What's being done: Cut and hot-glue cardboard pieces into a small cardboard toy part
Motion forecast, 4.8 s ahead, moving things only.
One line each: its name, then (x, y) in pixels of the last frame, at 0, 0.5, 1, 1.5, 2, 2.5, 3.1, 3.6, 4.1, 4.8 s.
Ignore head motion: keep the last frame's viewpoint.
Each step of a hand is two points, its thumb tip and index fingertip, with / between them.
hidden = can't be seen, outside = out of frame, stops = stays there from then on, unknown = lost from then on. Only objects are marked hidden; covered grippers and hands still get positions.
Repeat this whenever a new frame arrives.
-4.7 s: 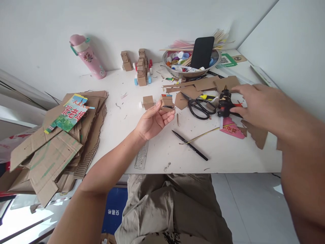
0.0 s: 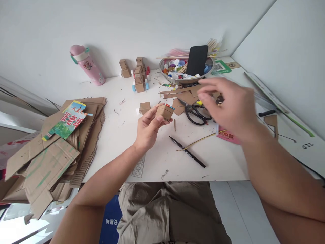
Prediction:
black hot glue gun: (219, 99) (223, 112) (220, 114) (215, 118) (215, 117) (214, 119) (215, 119) (228, 111) (227, 110) (226, 109)
small cardboard toy body: (165, 113) (168, 115) (169, 115) (171, 117) (171, 117) (171, 118) (169, 114) (167, 112) (169, 117) (170, 117)
left hand: (164, 114)/(163, 106) (162, 114)/(167, 108) (165, 114)/(169, 108) (170, 118)/(172, 110) (170, 118)/(171, 110) (171, 118)/(172, 111) (166, 116)/(167, 108) (161, 112)/(164, 109) (163, 116)/(168, 111) (170, 120)/(170, 110)
right hand: (194, 100)/(190, 90) (219, 123)/(229, 118) unknown

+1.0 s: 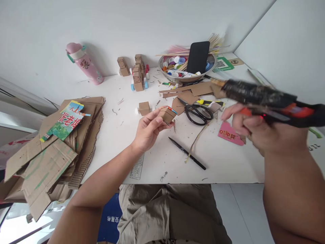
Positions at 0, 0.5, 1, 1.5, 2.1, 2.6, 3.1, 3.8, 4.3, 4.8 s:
black hot glue gun: (221, 114) (216, 119) (216, 119) (214, 120) (215, 121) (230, 111) (229, 110) stops
left hand: (163, 115)/(168, 108) (168, 119)/(171, 111) (168, 119)/(170, 111) (169, 119)/(171, 112) (164, 117)/(166, 108) (158, 113)/(163, 109) (161, 118)/(167, 111) (168, 121)/(169, 110) (171, 125)/(169, 111) (169, 124)/(168, 107)

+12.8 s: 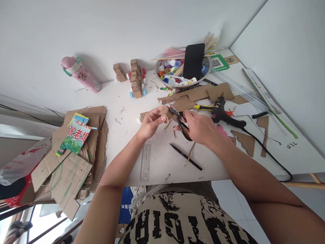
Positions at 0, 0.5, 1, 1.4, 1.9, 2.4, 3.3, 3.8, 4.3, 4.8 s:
small cardboard toy body: (164, 113) (164, 112) (165, 111) (161, 111) (160, 110) (160, 110) (171, 118) (173, 116) (175, 116) (175, 118)
black scissors: (180, 121) (180, 119) (183, 116) (179, 120) (176, 121) (177, 120) (190, 113) (195, 111) (198, 110) (193, 114)
left hand: (168, 116)/(168, 114) (166, 115)/(167, 111) (166, 113)/(163, 109) (166, 109)/(160, 112) (169, 111)/(159, 112) (167, 111)/(159, 111) (174, 122)/(169, 116) (174, 119)/(164, 109) (178, 121)/(167, 110) (169, 119)/(174, 116)
right hand: (169, 121)/(179, 121) (169, 120)/(179, 123) (173, 120)/(182, 120) (168, 122)/(178, 120) (165, 122)/(178, 120) (166, 120)/(178, 121) (168, 120)/(179, 118) (171, 121)/(181, 115) (173, 118)/(185, 115) (172, 122)/(181, 119)

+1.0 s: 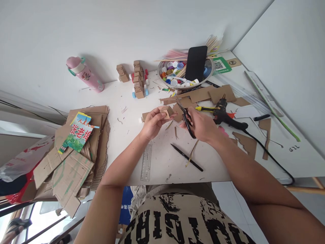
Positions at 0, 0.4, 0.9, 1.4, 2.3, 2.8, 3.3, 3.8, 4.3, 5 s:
small cardboard toy body: (168, 112) (163, 111) (162, 111) (163, 111) (173, 119) (175, 117) stops
black scissors: (185, 117) (180, 121) (178, 121) (178, 121) (192, 114) (197, 112) (200, 111) (196, 114) (201, 110) (198, 113)
left hand: (168, 113)/(166, 109) (168, 110)/(162, 112) (171, 111)/(161, 112) (169, 111)/(161, 112) (176, 123)/(171, 117) (176, 120)/(167, 110) (180, 121)/(169, 111) (171, 120)/(176, 117) (171, 123)/(178, 112) (179, 120)/(172, 113)
right hand: (175, 120)/(184, 120) (169, 123)/(180, 120) (167, 122)/(180, 121) (168, 120)/(179, 122) (170, 120)/(181, 118) (173, 121)/(183, 116) (176, 118)/(187, 115) (174, 122)/(183, 120) (177, 118)/(186, 119) (171, 125)/(187, 116)

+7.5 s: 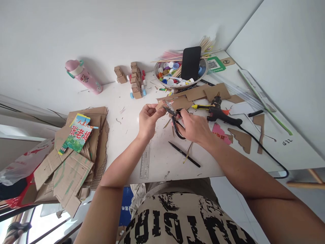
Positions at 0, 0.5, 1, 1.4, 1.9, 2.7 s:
black scissors: (175, 119) (175, 119) (175, 118) (182, 113) (176, 118) (176, 119)
left hand: (167, 106)/(153, 107) (167, 109)/(153, 109) (166, 109)/(152, 109) (167, 110)/(154, 108) (169, 111)/(157, 107) (163, 112)/(160, 107)
right hand: (171, 122)/(175, 119) (170, 121)/(175, 120) (170, 121)/(176, 120) (170, 113)/(176, 122) (167, 120)/(174, 121) (167, 120)/(177, 121)

